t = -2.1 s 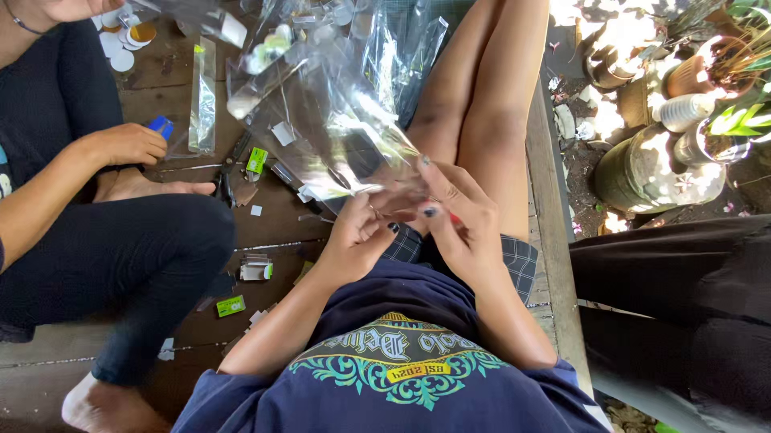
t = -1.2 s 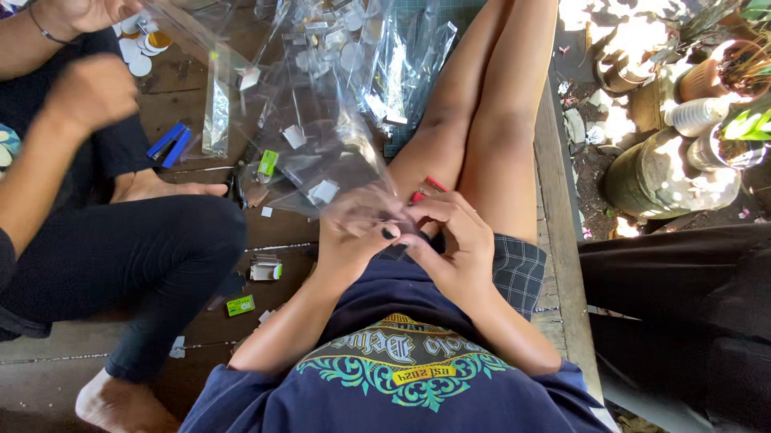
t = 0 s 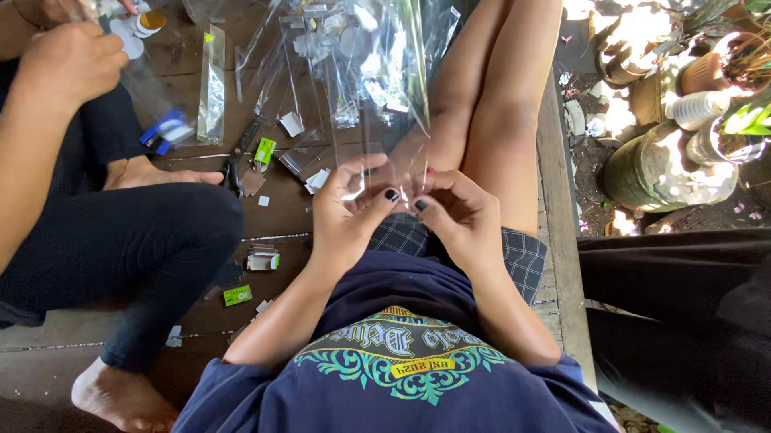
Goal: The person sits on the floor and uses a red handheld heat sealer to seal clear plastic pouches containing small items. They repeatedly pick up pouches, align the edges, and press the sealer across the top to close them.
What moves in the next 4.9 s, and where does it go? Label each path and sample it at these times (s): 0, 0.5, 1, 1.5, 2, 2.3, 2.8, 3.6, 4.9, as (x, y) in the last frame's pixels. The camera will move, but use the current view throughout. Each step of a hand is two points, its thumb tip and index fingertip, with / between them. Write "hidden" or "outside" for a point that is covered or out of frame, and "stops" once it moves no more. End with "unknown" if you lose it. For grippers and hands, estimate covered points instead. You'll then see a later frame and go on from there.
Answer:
clear plastic pouch: (379, 114) (376, 118) (382, 100) (380, 98) (456, 105) (432, 110) (404, 115) (519, 90) (445, 119)
left hand: (395, 196)/(383, 160) (395, 191)/(380, 154) (395, 185)/(382, 159) (397, 186)/(382, 153) (417, 195)/(413, 182) (413, 189)/(413, 184) (425, 207)/(425, 202) (413, 207)/(415, 204) (427, 187)/(419, 181)
right hand: (411, 199)/(412, 184) (410, 198)/(414, 180) (410, 204)/(409, 179) (407, 204)/(411, 181) (422, 192)/(427, 185) (424, 189)/(427, 174) (436, 185)/(436, 174) (526, 145)/(522, 144) (438, 183)/(443, 180)

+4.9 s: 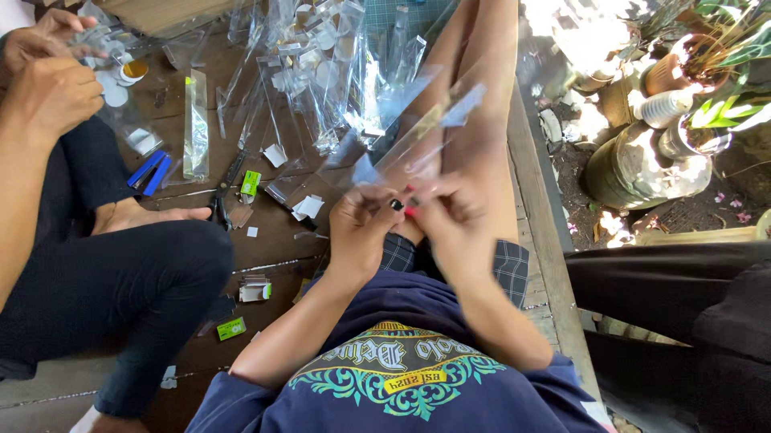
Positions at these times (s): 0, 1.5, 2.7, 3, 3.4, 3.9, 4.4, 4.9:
clear plastic pouch: (410, 138) (376, 154) (332, 174) (324, 168) (334, 186) (326, 215) (382, 186) (372, 190)
left hand: (401, 202)/(394, 198) (361, 238)/(382, 219) (394, 243)/(371, 235) (388, 233)/(381, 207) (388, 245)/(382, 225) (386, 227)/(380, 207) (388, 225)/(360, 182) (343, 211)/(347, 187)
right hand: (408, 198)/(412, 195) (418, 192)/(409, 186) (377, 209)/(368, 185) (370, 227)/(366, 195) (369, 236)/(358, 188) (369, 240)/(355, 204) (389, 205)/(390, 205) (373, 223)/(375, 223)

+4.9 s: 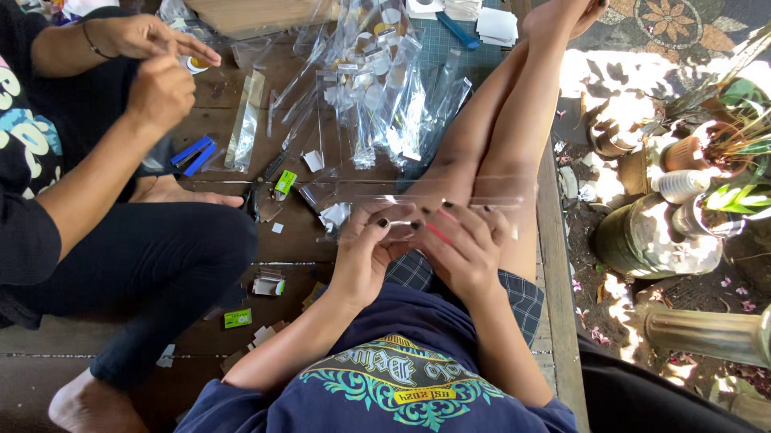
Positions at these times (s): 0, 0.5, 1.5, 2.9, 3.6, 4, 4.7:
clear plastic pouch: (422, 207) (429, 214) (417, 213) (424, 218) (420, 214) (404, 210) (386, 208)
left hand: (389, 221)/(395, 200) (414, 230)/(415, 223) (390, 215)/(386, 212) (400, 224)/(404, 227) (402, 220)/(406, 227) (377, 212)/(381, 216) (355, 212)/(350, 209)
right hand: (421, 236)/(422, 237) (439, 224)/(433, 227) (460, 222)/(455, 232) (477, 224)/(466, 233) (456, 231)/(443, 240) (465, 232)/(453, 236) (445, 235)/(435, 238)

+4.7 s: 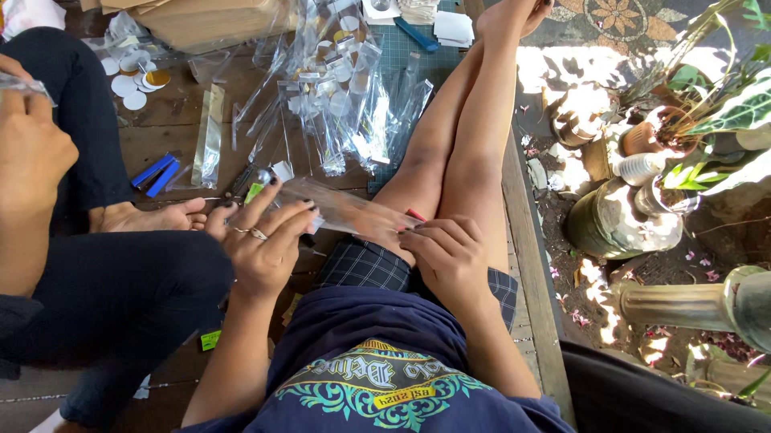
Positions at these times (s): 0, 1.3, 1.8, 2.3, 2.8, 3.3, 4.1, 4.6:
clear plastic pouch: (349, 214) (371, 236) (369, 240) (374, 240) (350, 250) (340, 249) (398, 205) (418, 197)
left hand: (318, 221)/(313, 218) (360, 259)/(354, 252) (378, 276)/(343, 202) (372, 279)/(364, 221) (361, 271)/(356, 222) (359, 276)/(356, 224) (382, 251)/(348, 187) (378, 233)/(375, 216)
right hand: (409, 236)/(400, 240) (381, 278)/(387, 223) (387, 259)/(392, 210) (376, 260)/(402, 213) (363, 285)/(399, 209) (368, 307)/(380, 218) (422, 241)/(406, 230) (398, 245)/(382, 219)

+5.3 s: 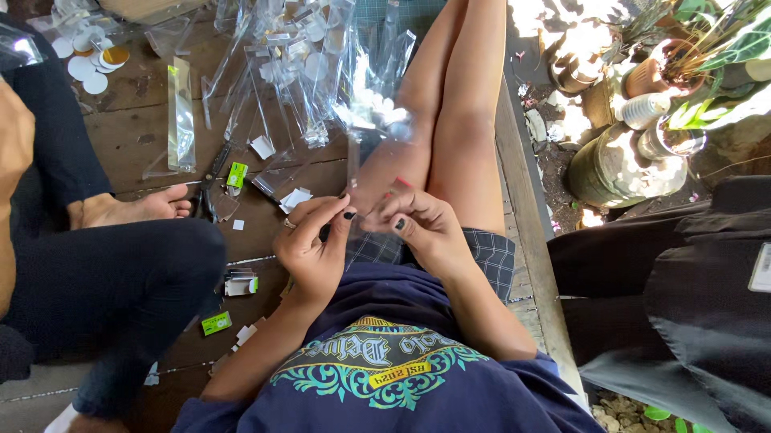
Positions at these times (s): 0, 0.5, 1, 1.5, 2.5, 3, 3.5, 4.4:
clear plastic pouch: (385, 156) (413, 139) (429, 122) (447, 131) (399, 199) (397, 207) (392, 208) (382, 224)
left hand: (350, 205)/(346, 196) (392, 226)/(382, 194) (406, 231)/(395, 196) (380, 221)/(379, 186) (357, 203)/(364, 197) (359, 213)/(351, 212) (356, 223)/(347, 228) (343, 227)/(334, 229)
right hand: (391, 218)/(380, 211) (404, 200)/(394, 200) (435, 184)/(411, 192) (417, 191)/(415, 185) (399, 194)/(393, 206) (386, 201)/(382, 210) (439, 201)/(432, 188) (438, 193)/(439, 196)

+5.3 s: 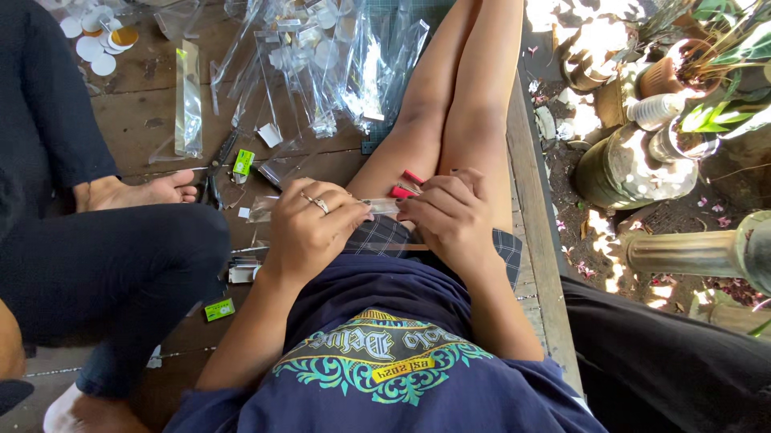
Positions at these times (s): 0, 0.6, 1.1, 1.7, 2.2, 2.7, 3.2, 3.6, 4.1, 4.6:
clear plastic pouch: (379, 223) (382, 212) (372, 163) (413, 153) (434, 135) (478, 143) (483, 166) (443, 167) (411, 192) (412, 192)
left hand: (367, 203)/(363, 213) (358, 212)/(365, 190) (377, 199)/(374, 181) (405, 216)/(371, 164) (405, 223)/(414, 209) (395, 220)/(410, 213) (404, 218)/(416, 216) (375, 196)/(387, 203) (358, 193)/(369, 202) (341, 199)/(336, 196)
right hand: (404, 204)/(402, 207) (411, 205)/(412, 200) (415, 224)/(447, 152) (399, 209)/(428, 151) (400, 207)/(450, 150) (443, 204)/(504, 162) (440, 214)/(509, 179) (394, 202)/(394, 199) (427, 186)/(431, 193) (521, 177)/(499, 192)

